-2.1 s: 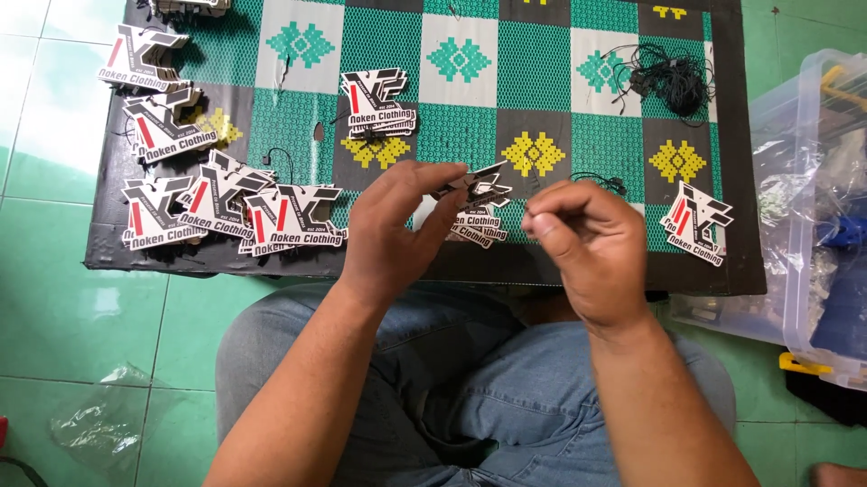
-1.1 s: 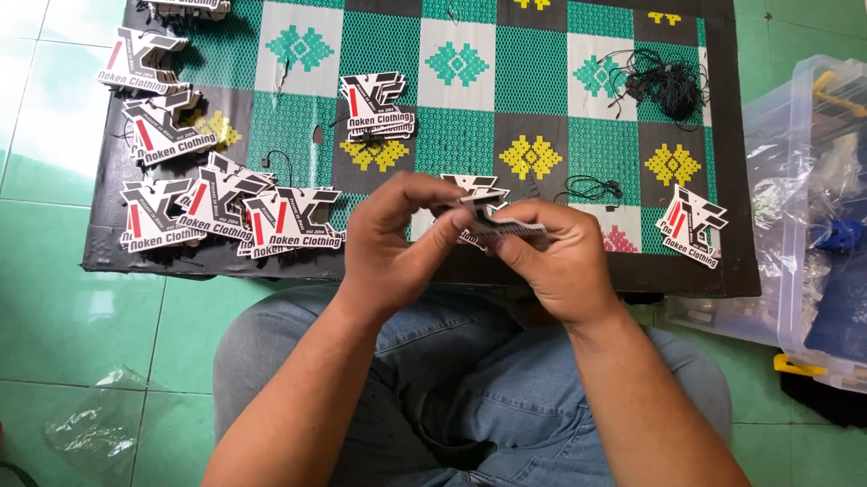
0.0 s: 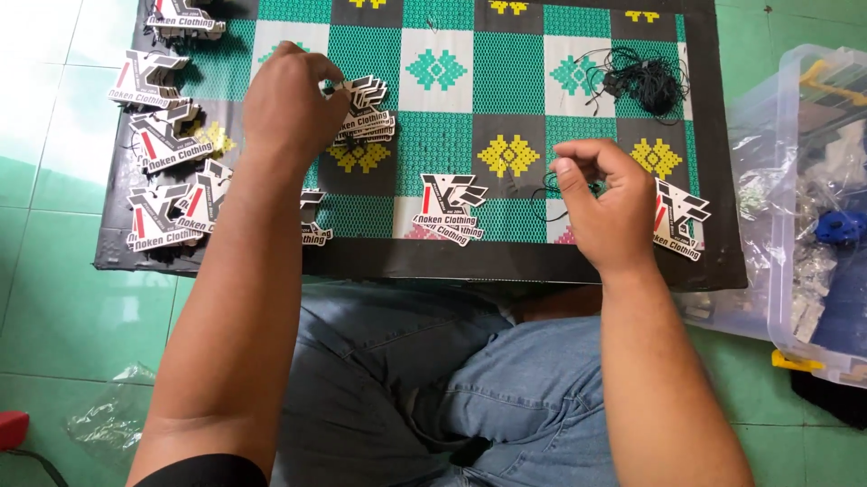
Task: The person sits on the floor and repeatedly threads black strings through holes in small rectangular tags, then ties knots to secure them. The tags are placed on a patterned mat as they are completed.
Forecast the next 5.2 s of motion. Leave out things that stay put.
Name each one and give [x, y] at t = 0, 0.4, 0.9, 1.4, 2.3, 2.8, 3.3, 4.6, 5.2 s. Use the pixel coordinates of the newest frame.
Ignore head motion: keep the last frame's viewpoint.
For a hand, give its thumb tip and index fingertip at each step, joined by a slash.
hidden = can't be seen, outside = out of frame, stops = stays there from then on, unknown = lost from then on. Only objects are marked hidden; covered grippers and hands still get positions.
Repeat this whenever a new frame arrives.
Noken Clothing logo tag: [448, 200] [448, 200] [448, 200] [442, 178] [446, 174] [464, 190] [465, 194] [458, 202] [450, 184]
black tag string: [548, 185] [548, 185] [546, 195] [591, 168] [497, 191] [458, 189] [461, 187] hidden [458, 170]
left hand: [344, 89]/[339, 77] [417, 188]/[419, 141] [434, 229]/[424, 173] [437, 190]/[424, 169] [438, 189]/[431, 161] [454, 199]/[455, 186] [458, 203]/[467, 193] [457, 204]/[464, 198] [445, 191]/[447, 182]
right hand: [561, 160]/[557, 151] [572, 177]/[563, 167] [570, 219]/[571, 215] [629, 169]/[624, 158] [514, 192]/[522, 185] [475, 197]/[487, 186] [476, 199]/[488, 183] [464, 201]/[475, 195] [506, 184]/[505, 187]

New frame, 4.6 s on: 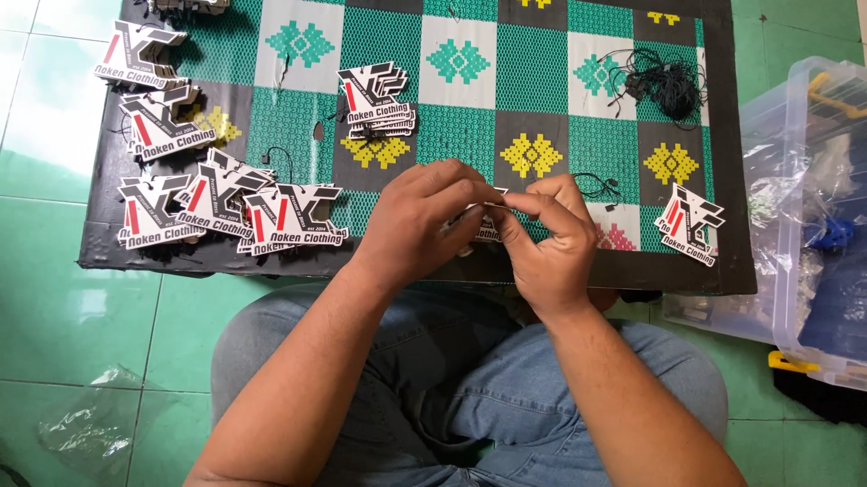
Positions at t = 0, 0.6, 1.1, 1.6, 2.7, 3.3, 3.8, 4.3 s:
Noken Clothing logo tag: [488, 204] [483, 185] [479, 173] [482, 176] [454, 189] [506, 202] [392, 117] [363, 77]
black tag string: hidden [517, 175] [491, 185] [482, 202] [522, 191] hidden hidden hidden
left hand: [484, 205]/[496, 200] [475, 192]/[480, 183] [472, 185]/[467, 175] [472, 191]/[466, 180] [468, 180]/[476, 173] [498, 203]/[501, 184] [392, 111]/[374, 84] [348, 72]/[347, 50]
right hand: [493, 203]/[504, 197] [544, 187]/[539, 190] [507, 201]/[508, 202] [487, 212]/[482, 209] [568, 181]/[566, 178] [500, 228]/[513, 205] [527, 181]/[520, 177] [522, 181]/[516, 180]

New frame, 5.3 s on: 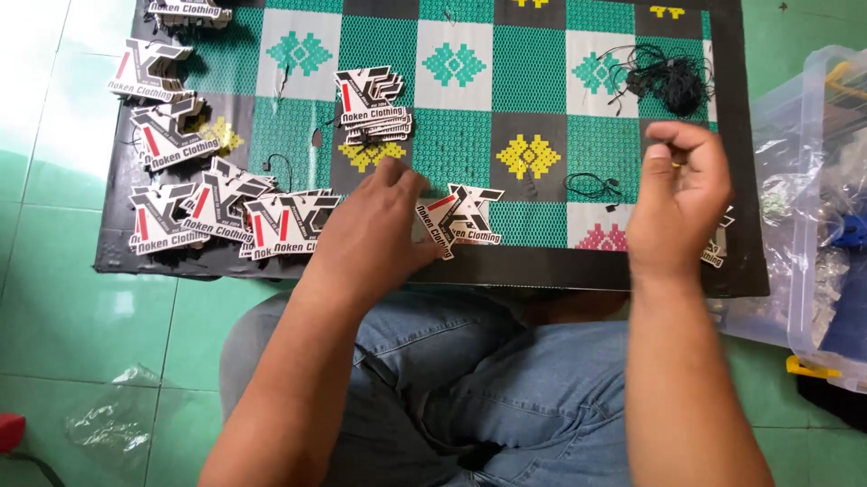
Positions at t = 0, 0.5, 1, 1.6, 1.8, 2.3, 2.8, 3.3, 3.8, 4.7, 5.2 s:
Noken Clothing logo tag: [454, 216] [460, 204] [466, 166] [497, 199] [488, 179] [484, 178] [473, 163] [486, 180] [493, 182] [485, 204] [478, 177]
Noken Clothing logo tag: [478, 229] [478, 229] [451, 137] [479, 170] stops
black tag string: [591, 187] [589, 186] [588, 185] [595, 167] [617, 150] [589, 134] [602, 163] [510, 181] [515, 181] [503, 208] [547, 175]
black tag string: [596, 191] [596, 191] [596, 191] [595, 181] [604, 179] [572, 169] [554, 165] stops
left hand: [440, 256]/[424, 198] [449, 239]/[422, 207] [458, 196]/[426, 207] [478, 215]/[460, 218] [472, 205]/[450, 211] [473, 204]/[446, 212] [468, 190]/[440, 209] [470, 195]/[480, 176] [467, 194]/[485, 175] [469, 208]/[488, 191] [461, 184]/[477, 178]
right hand: [659, 146]/[654, 131] [526, 191]/[520, 188] [615, 186]/[615, 179] [626, 159]/[628, 162] [643, 145]/[649, 141] [622, 143]/[625, 135] [628, 151]/[626, 140] [513, 186]/[533, 170] [512, 189]/[531, 175] [508, 209]/[504, 204] [616, 175]/[605, 173]

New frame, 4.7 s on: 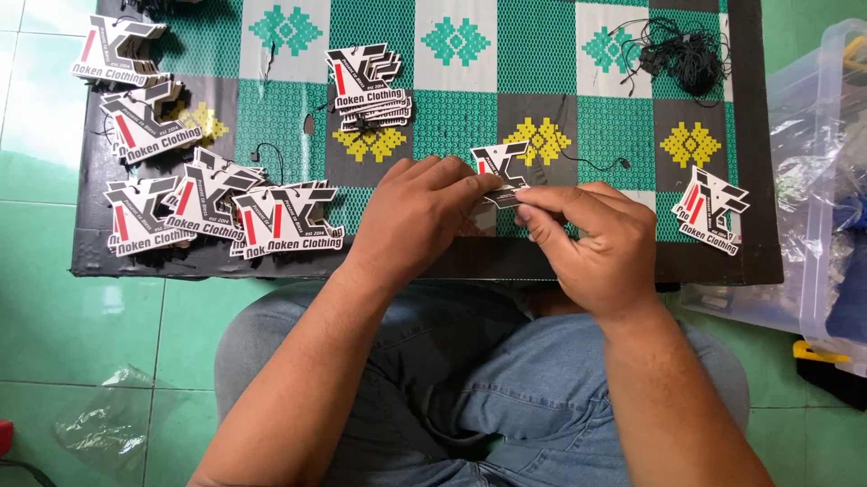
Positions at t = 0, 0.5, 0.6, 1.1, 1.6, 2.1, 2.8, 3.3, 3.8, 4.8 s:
Noken Clothing logo tag: [499, 198] [491, 169] [493, 157] [474, 142] [495, 190] [497, 157] [498, 157] [490, 159] [534, 242] [506, 174]
black tag string: [516, 200] [563, 164] [540, 175] [477, 193] [501, 195] [530, 184] [516, 181] [503, 186] [546, 198] hidden
left hand: [476, 200]/[497, 180] [468, 174]/[485, 168] [468, 178]/[480, 170] [466, 176]/[467, 178] [485, 196]/[488, 185] [479, 190]/[475, 190] [477, 189]/[473, 187] [469, 177]/[473, 167] [513, 256]/[507, 254] [500, 214]/[508, 133]
right hand: [520, 201]/[516, 196] [639, 163]/[625, 161] [607, 177]/[597, 176] [488, 212]/[484, 211] [491, 206]/[515, 199] [498, 208]/[506, 213] [503, 203]/[508, 193] [516, 197]/[507, 203] [570, 198]/[563, 203] [511, 202]/[511, 207]

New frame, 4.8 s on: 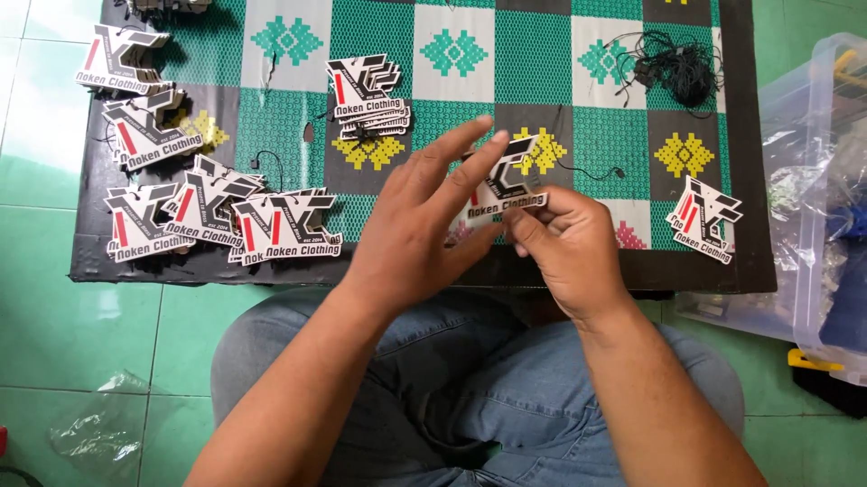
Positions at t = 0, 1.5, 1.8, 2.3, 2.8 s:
Noken Clothing logo tag: [501, 183] [356, 79] [361, 84] [367, 95] [356, 101]
left hand: [495, 222]/[502, 143] [337, 64]/[334, 55] [374, 114]/[356, 15] [371, 146]/[378, 50] [353, 147]/[362, 68]
right hand: [506, 210]/[506, 215] [475, 238]/[468, 230] stops

